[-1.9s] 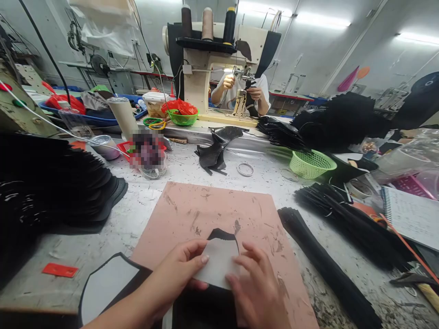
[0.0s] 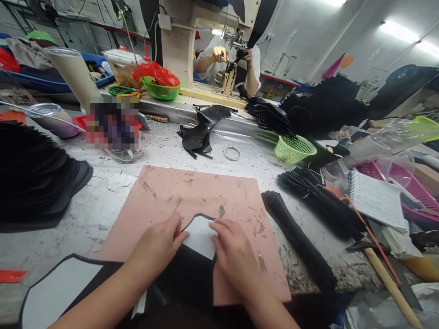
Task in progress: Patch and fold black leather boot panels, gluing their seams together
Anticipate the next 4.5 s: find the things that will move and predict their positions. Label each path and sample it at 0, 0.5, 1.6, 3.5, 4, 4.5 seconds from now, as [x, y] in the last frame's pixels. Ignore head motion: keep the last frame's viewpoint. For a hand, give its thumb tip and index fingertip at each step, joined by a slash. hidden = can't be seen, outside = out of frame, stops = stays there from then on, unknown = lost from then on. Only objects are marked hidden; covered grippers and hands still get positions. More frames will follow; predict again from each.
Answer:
black leather boot panel: [163, 285] [163, 285] [181, 204] [173, 207] [173, 207] [177, 196]
white fabric patch: [201, 235] [194, 232] [206, 171] stops
left hand: [182, 230]/[175, 236] [179, 233]/[177, 241] [202, 188]/[196, 167] [287, 244]/[289, 236] [307, 245]/[301, 220] [175, 203]/[180, 197]
right hand: [219, 235]/[208, 224] [200, 243]/[190, 226] [295, 227]/[288, 221] unknown

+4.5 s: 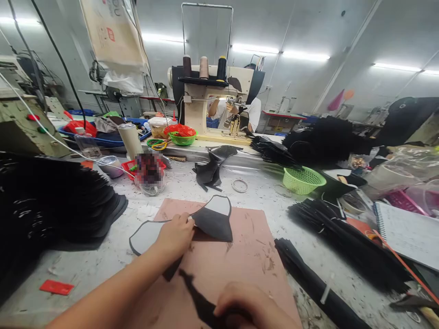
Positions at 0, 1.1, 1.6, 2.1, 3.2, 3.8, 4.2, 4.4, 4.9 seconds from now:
black leather boot panel: [194, 225] [200, 220] [199, 234] [198, 250] [201, 250] [197, 248] [196, 247] [193, 248] [197, 243]
black zipper strip: hidden [174, 277] [148, 279] [161, 290] [167, 286] [178, 281] [178, 281] [180, 280] [190, 284]
left hand: [192, 230]/[196, 225] [179, 225]/[176, 214] [135, 283]/[142, 277] [146, 320]/[156, 299] [152, 322]/[156, 310] [162, 318]/[167, 286] [165, 307]/[169, 284] [171, 308]/[174, 281] [164, 299]/[179, 283]

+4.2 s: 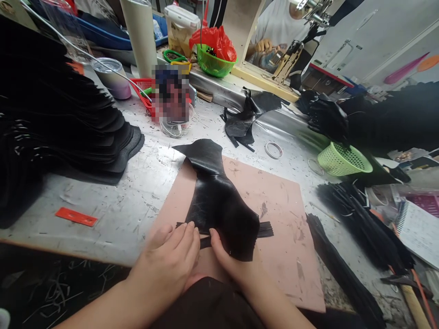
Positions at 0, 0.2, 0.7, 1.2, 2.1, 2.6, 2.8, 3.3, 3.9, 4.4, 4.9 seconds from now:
black zipper strip: [208, 230] [210, 229] [221, 235] [222, 236] [189, 239] [197, 240] [197, 240] [200, 240] [194, 237] [196, 236] [197, 238]
black zipper strip: [206, 243] [206, 243] hidden hidden [188, 256] [197, 257] [197, 258] [198, 254] [191, 243] stops
left hand: [204, 257]/[199, 233] [208, 257]/[205, 230] [200, 248]/[211, 233] [204, 246]/[213, 232] [190, 234]/[192, 224] [199, 239]/[198, 226] [200, 239]/[200, 236] [202, 232]/[201, 224] [218, 246]/[200, 273] [215, 235]/[205, 266] [230, 246]/[222, 242]
right hand: [214, 229]/[214, 227] [216, 232]/[218, 218] [232, 236]/[228, 223] [233, 237]/[229, 215] [219, 256]/[215, 234] [221, 250]/[229, 246] [222, 248]/[230, 244] [217, 247]/[218, 241] [222, 242]/[215, 237] [231, 243]/[223, 236] [233, 243]/[224, 232]

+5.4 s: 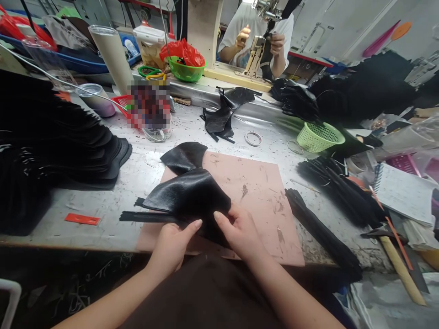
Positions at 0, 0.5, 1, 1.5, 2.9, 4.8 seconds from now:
left hand: [208, 220]/[198, 236] [209, 217]/[202, 211] [212, 222]/[199, 233] [211, 218]/[207, 215] [206, 223]/[200, 222] unknown
right hand: [215, 213]/[212, 216] [212, 218]/[210, 220] [210, 217]/[208, 219] [217, 229]/[214, 221] [217, 226]/[216, 210] [211, 212]/[219, 219]

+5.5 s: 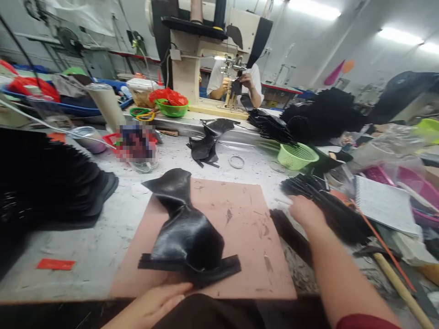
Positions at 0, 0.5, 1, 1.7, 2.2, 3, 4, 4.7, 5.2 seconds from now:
black zipper strip: [189, 264] [198, 271] [209, 268] [206, 265] [205, 266] [203, 267] [202, 266] [203, 266] [196, 266]
black zipper strip: [190, 272] [198, 280] [211, 280] [209, 277] [209, 279] [209, 279] [209, 279] [209, 278] [201, 275]
thin white marking pen: hidden [304, 202] [233, 274] [224, 268] [225, 267] [226, 272] [227, 275] [229, 276] [248, 223]
left hand: [178, 284]/[186, 304] [188, 277]/[197, 270] [199, 281]/[207, 273] [200, 277]/[206, 275] [200, 282]/[207, 275] [200, 288]/[209, 284] [202, 289]/[209, 287] [202, 287]/[209, 285] [179, 267]/[188, 258]
right hand: [287, 206]/[280, 205] [279, 203]/[278, 206] [219, 267]/[219, 282] [213, 262]/[217, 279] [213, 263]/[218, 280] [214, 267]/[218, 285] [215, 268]/[218, 286] [216, 270]/[218, 289] [242, 216]/[249, 215]

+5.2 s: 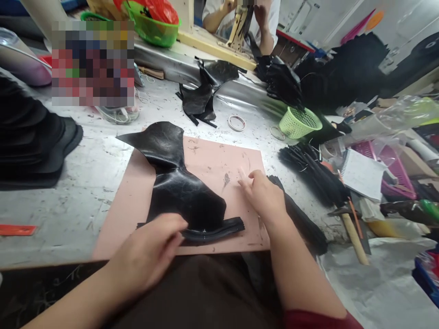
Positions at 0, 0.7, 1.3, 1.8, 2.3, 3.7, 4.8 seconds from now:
black leather boot panel: [178, 179] [169, 195] [160, 190] [146, 234] [144, 248] [158, 246] [169, 257]
black zipper strip: [192, 229] [227, 230] hidden hidden hidden outside [184, 308]
black zipper strip: [198, 239] [234, 172] [284, 81] [162, 191] [147, 185] [118, 191] [139, 206]
left hand: [171, 231]/[182, 222] [131, 253]/[153, 223] [149, 129]/[148, 122] unknown

